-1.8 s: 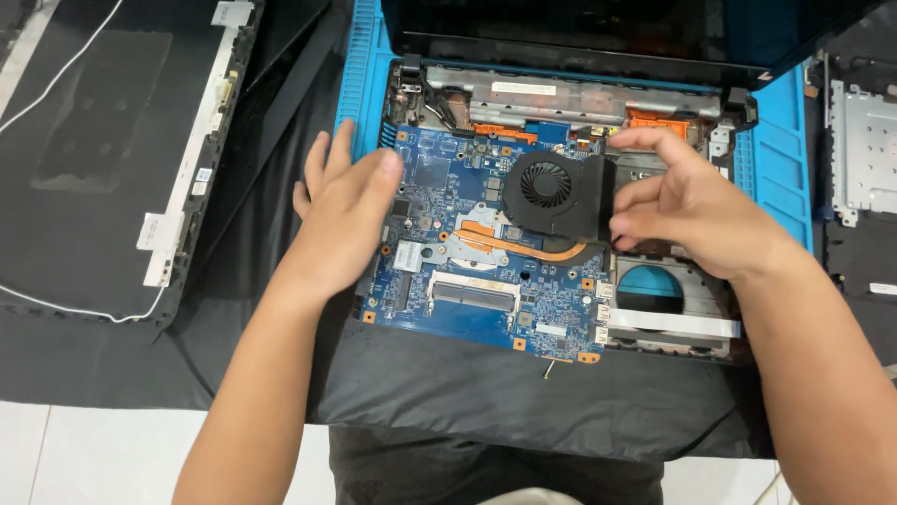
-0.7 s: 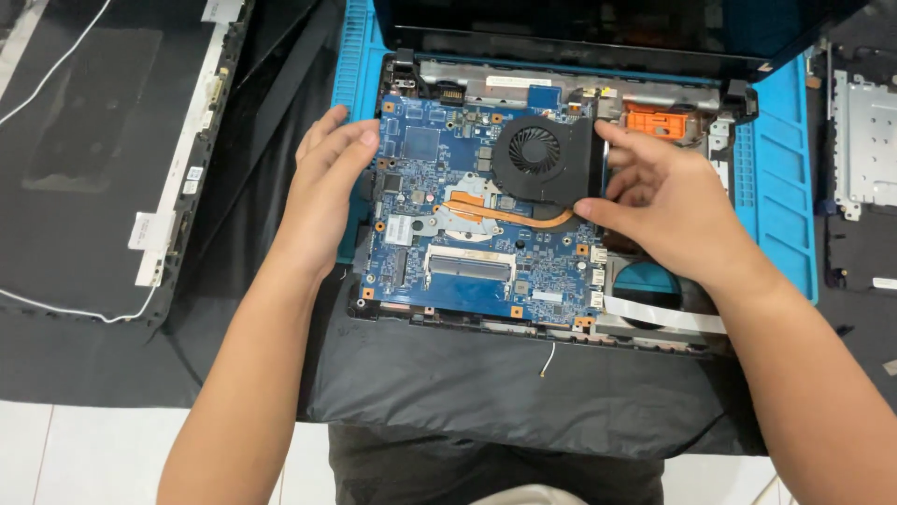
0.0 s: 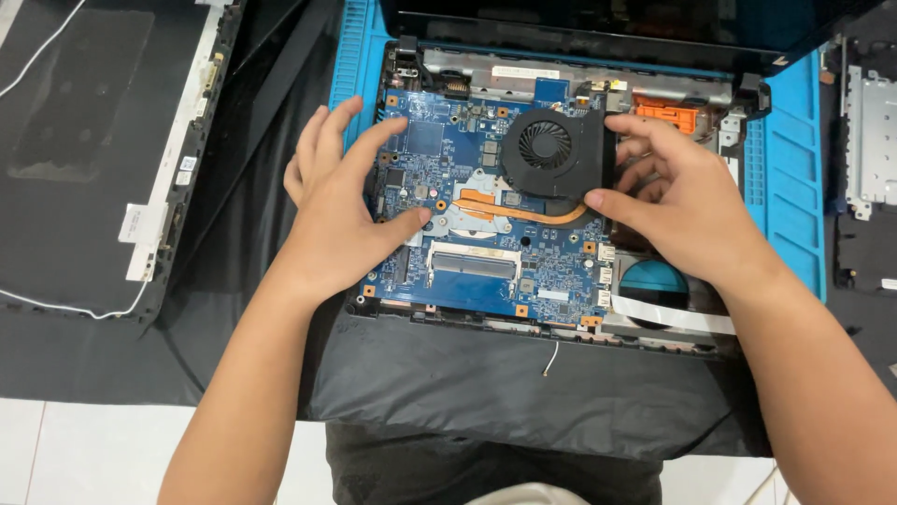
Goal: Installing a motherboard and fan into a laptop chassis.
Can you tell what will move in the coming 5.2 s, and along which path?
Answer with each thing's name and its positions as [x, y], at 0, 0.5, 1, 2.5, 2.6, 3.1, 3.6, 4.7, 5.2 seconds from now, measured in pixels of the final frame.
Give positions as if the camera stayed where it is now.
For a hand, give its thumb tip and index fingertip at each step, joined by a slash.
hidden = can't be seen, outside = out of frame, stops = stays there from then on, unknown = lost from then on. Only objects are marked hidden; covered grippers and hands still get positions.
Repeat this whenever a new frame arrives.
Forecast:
left hand: [424, 224]/[402, 129] [424, 221]/[403, 134] [426, 219]/[403, 135] [447, 237]/[464, 205] [449, 241]/[464, 208] [466, 242]/[476, 187] [463, 242]/[478, 187] [485, 236]/[491, 217] [489, 234]/[490, 218]
right hand: [593, 202]/[604, 127] [592, 201]/[605, 126] [594, 199]/[605, 127] [600, 198]/[613, 128] [606, 193]/[624, 124] outside [806, 168]/[840, 152] unknown

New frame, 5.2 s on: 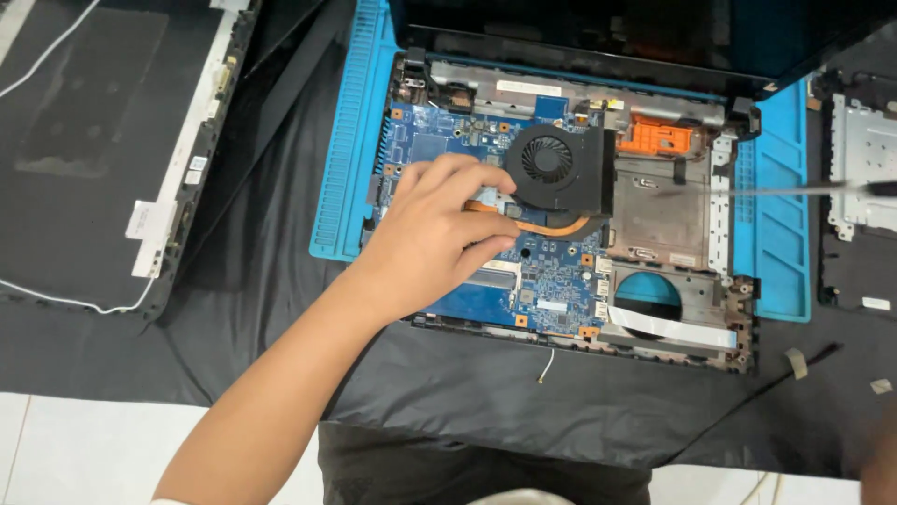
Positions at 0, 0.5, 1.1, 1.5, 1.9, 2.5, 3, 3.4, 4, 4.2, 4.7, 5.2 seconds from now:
black screwdriver with blue cap: hidden [672, 199] [654, 178] [619, 181] [627, 165] [610, 172] [586, 168] [606, 153] [598, 160] [595, 154] [605, 139] [579, 158]
left hand: [508, 250]/[510, 234] [503, 247]/[514, 225] [502, 249]/[519, 226] [504, 249]/[521, 228] [507, 243]/[513, 227] [504, 240]/[507, 229] [498, 241]/[504, 230] [486, 241]/[500, 229] stops

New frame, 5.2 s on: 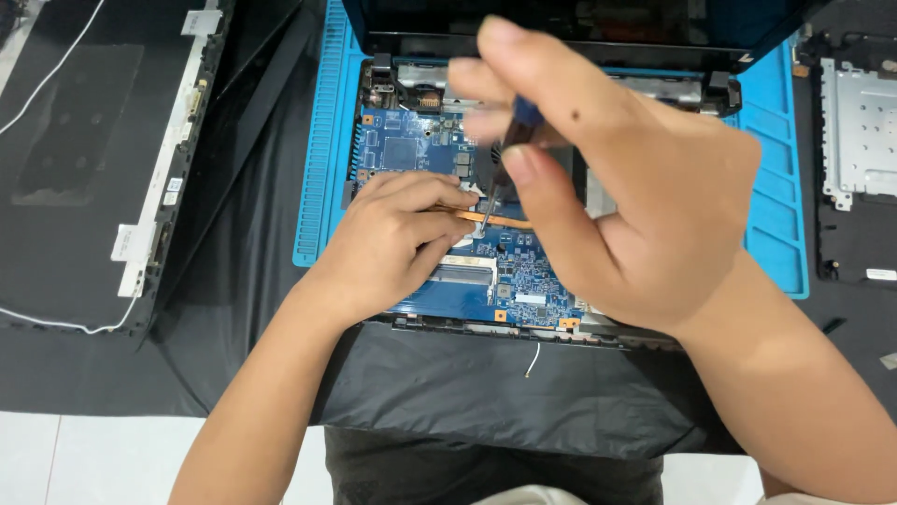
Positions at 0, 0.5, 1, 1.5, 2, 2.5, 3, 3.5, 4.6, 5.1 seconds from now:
black screwdriver with blue cap: [506, 157] [494, 166] [501, 143] [502, 172] [508, 156] [511, 165] [517, 152] [522, 137] [498, 163] [486, 150]
left hand: [455, 242]/[470, 232] [458, 239]/[472, 228] [462, 241]/[476, 229] [460, 242]/[475, 229] [458, 240]/[472, 228] [455, 239]/[472, 229] [455, 242]/[474, 229] [455, 241]/[474, 227] [394, 236]/[411, 217] [400, 247]/[408, 226]
right hand: [518, 167]/[522, 74] [502, 173]/[496, 96] [510, 143]/[486, 46] [518, 172]/[487, 96] [489, 160]/[475, 74] [489, 167]/[464, 77] [508, 156]/[498, 80] [520, 141]/[507, 56] [503, 152]/[465, 80] [514, 134]/[479, 42]

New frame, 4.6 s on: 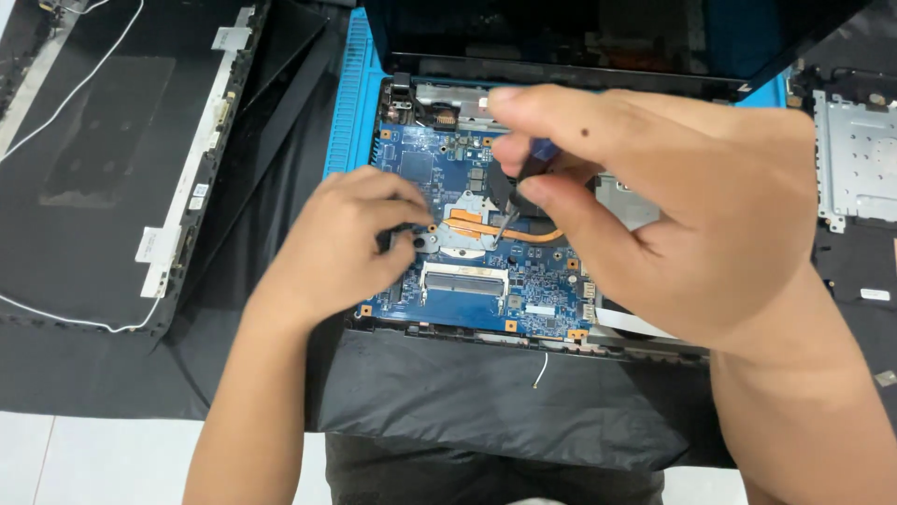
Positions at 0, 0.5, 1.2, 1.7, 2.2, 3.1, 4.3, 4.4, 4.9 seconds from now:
black screwdriver with blue cap: [527, 174] [514, 162] [513, 171] [506, 179] [537, 168] [570, 129] [503, 165] [492, 172] [400, 181]
left hand: [408, 244]/[424, 226] [413, 256]/[421, 235] [409, 265]/[419, 236] [417, 260]/[426, 234] [418, 254]/[425, 231] [421, 261]/[420, 243] [427, 258]/[430, 246] stops
right hand: [529, 164]/[503, 98] [538, 148]/[516, 65] [521, 160]/[518, 55] [508, 172]/[503, 87] [574, 170]/[613, 66] [594, 120]/[616, 65] [532, 168]/[568, 89] [516, 171]/[550, 86] [420, 193]/[387, 107]

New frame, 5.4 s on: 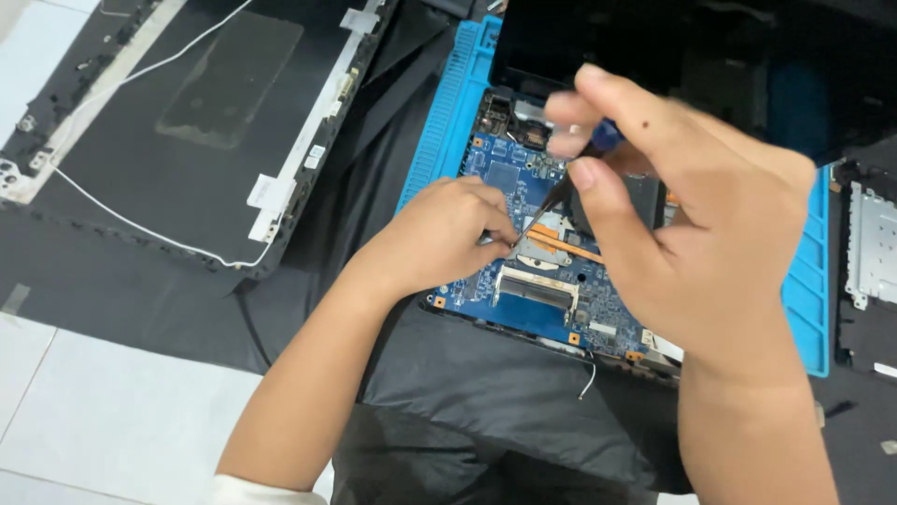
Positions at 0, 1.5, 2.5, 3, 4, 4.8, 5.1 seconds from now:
black screwdriver with blue cap: [565, 185] [591, 189] [580, 184] [585, 176] [566, 186] [573, 196] [573, 193]
left hand: [499, 255]/[510, 248] [500, 254]/[511, 243] [503, 249]/[513, 240] [502, 247]/[516, 238] [528, 245]/[533, 234] [502, 262]/[516, 247] [509, 259]/[511, 246]
right hand: [591, 175]/[595, 115] [557, 188]/[577, 110] [590, 189]/[595, 124] [578, 184]/[590, 111] [571, 190]/[577, 126] [552, 199]/[561, 131] [577, 193]/[581, 130]

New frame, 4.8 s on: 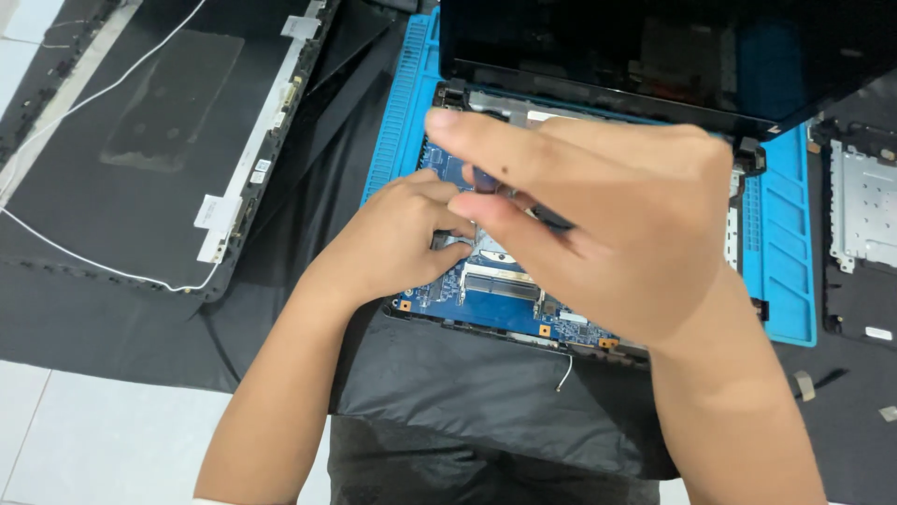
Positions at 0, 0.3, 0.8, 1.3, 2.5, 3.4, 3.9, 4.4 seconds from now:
black screwdriver with blue cap: [482, 185] [483, 182] [493, 184] [481, 189] [481, 180] [475, 200] [472, 183] [609, 152]
left hand: [460, 255]/[472, 237] [467, 251]/[467, 238] [463, 250]/[469, 239] [464, 251]/[466, 236] [481, 249]/[480, 238] [474, 249]/[476, 234] [461, 254]/[465, 238] [487, 263]/[505, 238]
right hand: [466, 190]/[453, 119] [493, 180]/[474, 116] [503, 166]/[488, 98] [479, 183]/[466, 108] [465, 163]/[456, 106] [484, 186]/[461, 133] [480, 182]/[436, 115] [633, 123]/[636, 78]

